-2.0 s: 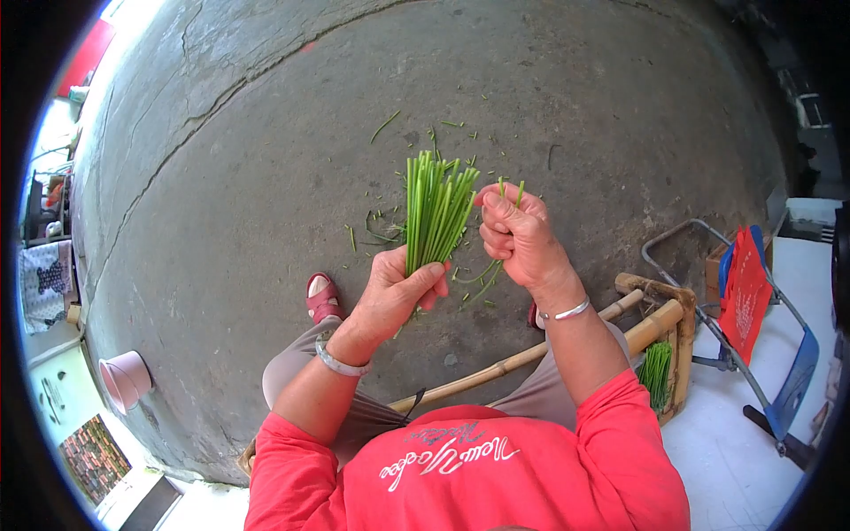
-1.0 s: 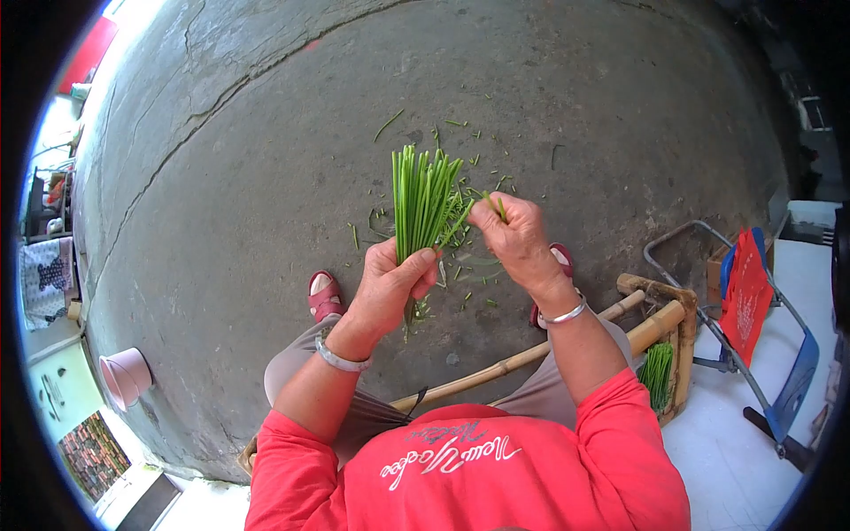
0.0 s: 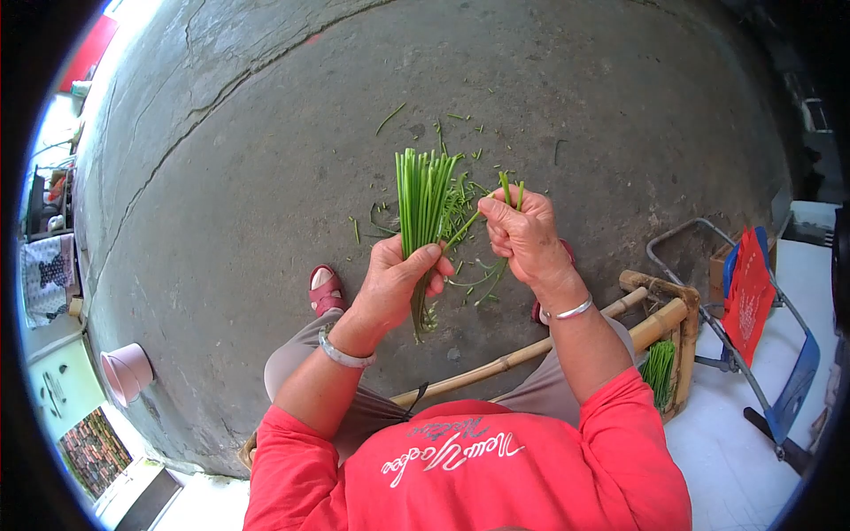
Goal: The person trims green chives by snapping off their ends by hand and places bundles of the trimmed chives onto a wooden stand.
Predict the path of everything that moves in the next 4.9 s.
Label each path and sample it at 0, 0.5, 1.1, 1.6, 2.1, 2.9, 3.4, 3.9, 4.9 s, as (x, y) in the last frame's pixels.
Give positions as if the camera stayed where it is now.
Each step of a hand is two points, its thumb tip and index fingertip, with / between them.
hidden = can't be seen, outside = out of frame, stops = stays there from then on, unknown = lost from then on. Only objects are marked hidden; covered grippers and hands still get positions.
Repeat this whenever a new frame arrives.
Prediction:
bunch of green chives: (421, 216) (421, 218) (418, 217) (418, 212) (413, 214) (410, 208) (406, 209) (400, 206) (407, 207)
small bunch of green chives: (513, 196) (501, 199) (478, 227) (512, 211) (510, 201) (522, 205) (517, 203) (517, 201) (524, 204)
left hand: (438, 247)/(447, 250) (437, 250)/(441, 251) (437, 246)/(445, 243) (437, 247)/(448, 246) (442, 249)/(449, 246) (437, 252)/(434, 245) (435, 249)/(434, 243) (429, 244)/(428, 240) (435, 249)/(434, 247)
right hand: (483, 202)/(487, 211) (485, 202)/(503, 207) (450, 238)/(451, 241) (496, 186)/(481, 193) (483, 205)/(484, 214) (495, 203)/(497, 188) (514, 195)/(521, 191) (507, 198)/(510, 187) (506, 200)/(506, 184)

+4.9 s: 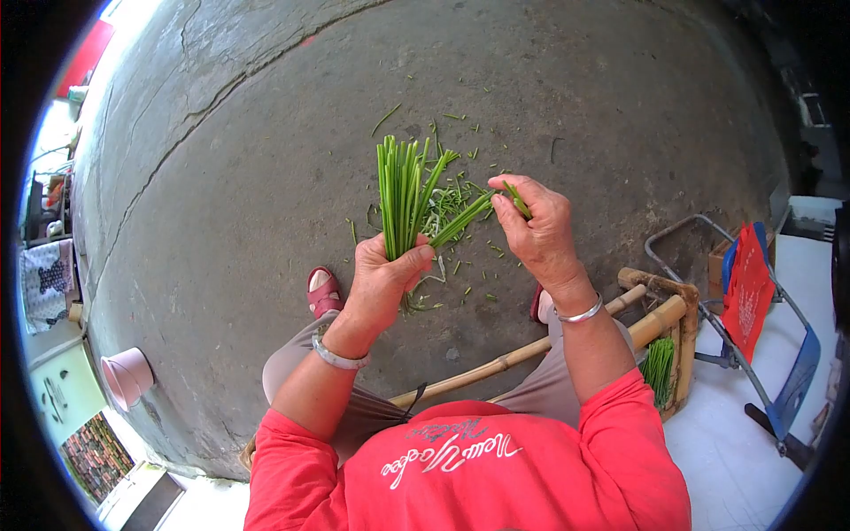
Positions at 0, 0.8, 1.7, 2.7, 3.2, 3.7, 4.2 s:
small bunch of green chives: (518, 203) (500, 235) (502, 216) (524, 201) (494, 217) (484, 226) (500, 214)
right hand: (500, 200)/(500, 183) (476, 225)/(484, 225) (498, 208)/(498, 202) (511, 196)/(515, 163) (486, 214)/(482, 201) (485, 224)/(486, 216) (488, 216)/(484, 200)

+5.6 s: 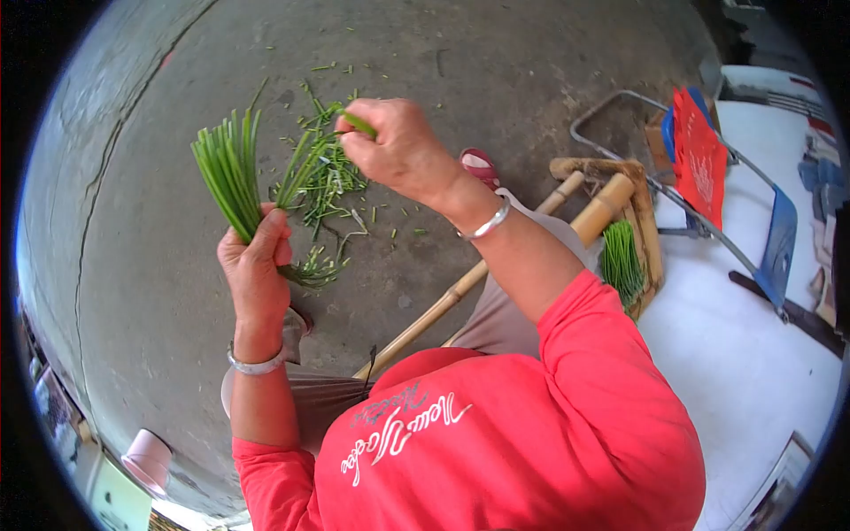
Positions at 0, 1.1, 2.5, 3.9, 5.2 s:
small bunch of green chives: (360, 126) (354, 149) (352, 146) (358, 144) (330, 164)
right hand: (348, 129)/(360, 132) (344, 158)/(338, 142) (345, 158)/(342, 151) (344, 136)/(358, 140) (301, 187)/(289, 176)

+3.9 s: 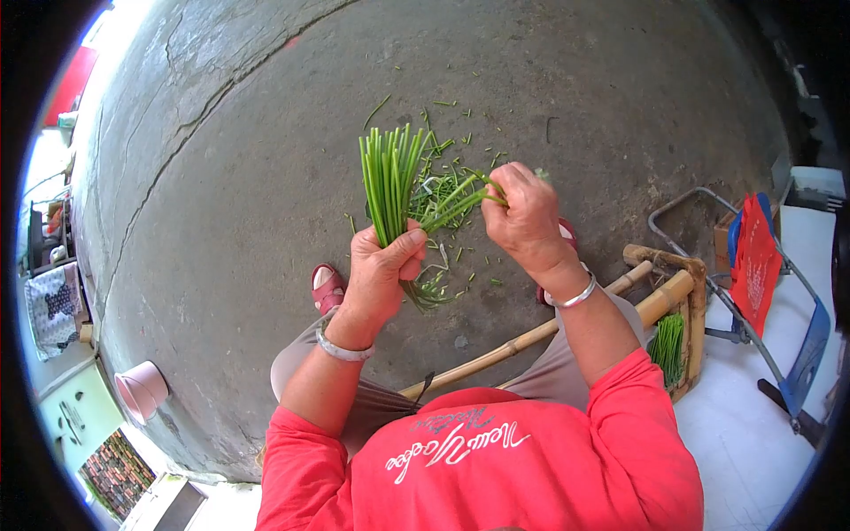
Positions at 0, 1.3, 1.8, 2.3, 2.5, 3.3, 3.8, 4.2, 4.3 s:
bunch of green chives: (389, 194) (391, 205) (404, 205) (440, 218) (406, 212) (388, 196) stops
small bunch of green chives: (498, 194) (476, 204) (514, 183) (495, 190) (509, 185) (540, 169) (513, 183) stops
left hand: (420, 232)/(419, 234) (420, 231)/(421, 232) (427, 231)/(442, 231) (454, 253)/(471, 260) (434, 234)/(447, 234) (421, 229)/(425, 227) stops
right hand: (489, 183)/(499, 190) (448, 214)/(434, 200) (502, 167)/(490, 186) (472, 190)/(476, 200) (477, 188)/(485, 200) (503, 166)/(499, 147) (508, 174)/(511, 160) (497, 180)/(497, 162) (497, 181)/(497, 169)

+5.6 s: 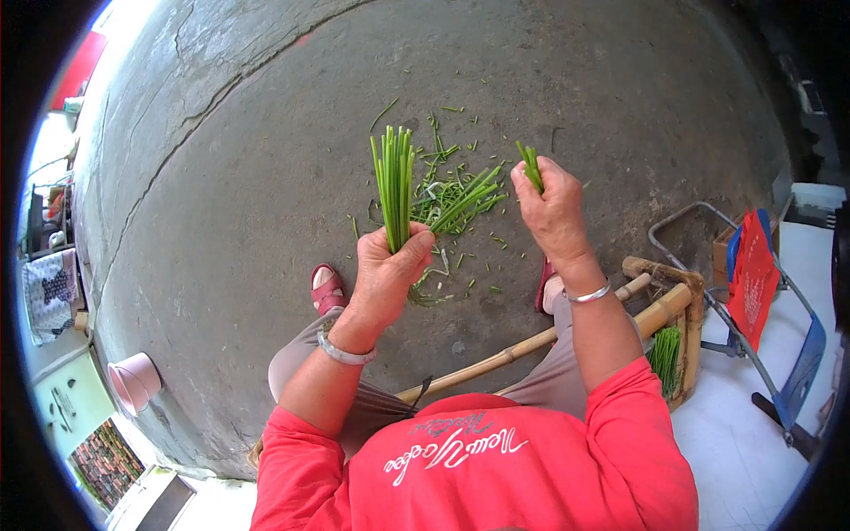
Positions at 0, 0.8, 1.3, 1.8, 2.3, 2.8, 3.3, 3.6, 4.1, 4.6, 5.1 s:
bunch of green chives: (394, 199) (415, 204) (399, 198) (384, 196) (394, 202) (408, 207) (415, 207) (422, 209) (436, 215) (440, 216) (417, 210)
small bunch of green chives: (533, 174) (552, 163) (525, 182) (531, 172) (503, 196) (501, 199) (484, 208) (483, 209) (502, 194) (502, 195) (520, 184)
left hand: (429, 235)/(433, 239) (444, 248)/(442, 251) (433, 242)/(433, 249) (422, 233)/(427, 235) (428, 235)/(435, 236) (437, 238)/(449, 244) (444, 243)/(453, 247) (451, 247)/(459, 249) (458, 250)/(467, 257) (456, 249)/(469, 256) (444, 244)/(456, 246)
right hand: (521, 180)/(529, 176) (537, 162)/(543, 184) (506, 187)/(503, 177) (514, 174)/(525, 199) (476, 205)/(461, 192) (479, 205)/(472, 205) (465, 217)/(456, 220) (459, 223)/(451, 226) (476, 199)/(470, 202) (473, 207)/(473, 209) (491, 189)/(484, 188)

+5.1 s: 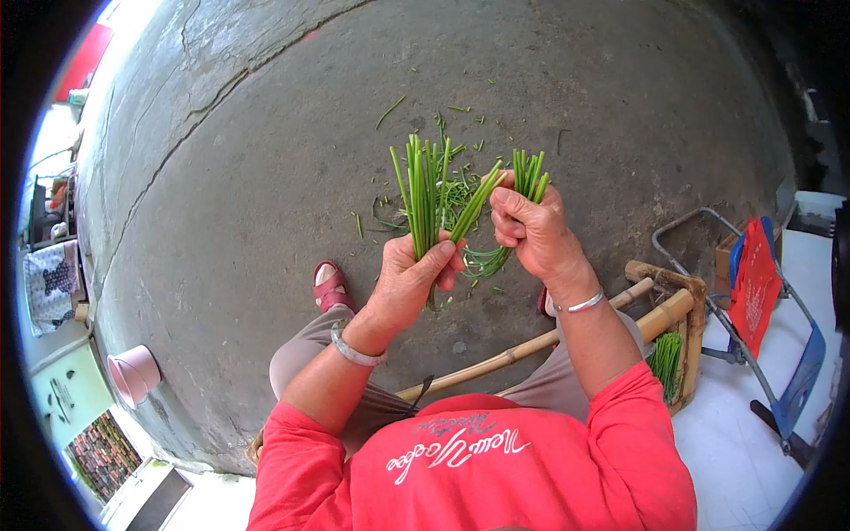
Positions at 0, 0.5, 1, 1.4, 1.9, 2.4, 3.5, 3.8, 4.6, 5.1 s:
bunch of green chives: (424, 210) (421, 207) (420, 207) (419, 207) (408, 199) (405, 200) (422, 209) stops
small bunch of green chives: (529, 186) (540, 180) (510, 199) (542, 179) (551, 177) (523, 195) (526, 196) (516, 197) (515, 199) (549, 174)
left hand: (450, 244)/(463, 247) (447, 241)/(458, 245) (448, 241)/(459, 245) (448, 241)/(459, 244) (437, 231)/(445, 234) (434, 232)/(442, 233) (448, 244)/(459, 254) (451, 243)/(461, 251) (446, 239)/(456, 247) (451, 246)/(460, 256)
right hand: (499, 190)/(492, 189) (509, 184)/(504, 176) (507, 199)/(514, 189) (511, 192)/(515, 185) (524, 173)/(521, 195) (511, 196)/(515, 189) (517, 196)/(518, 194) (516, 200)/(517, 197) (498, 201)/(502, 194) (529, 172)/(529, 156)

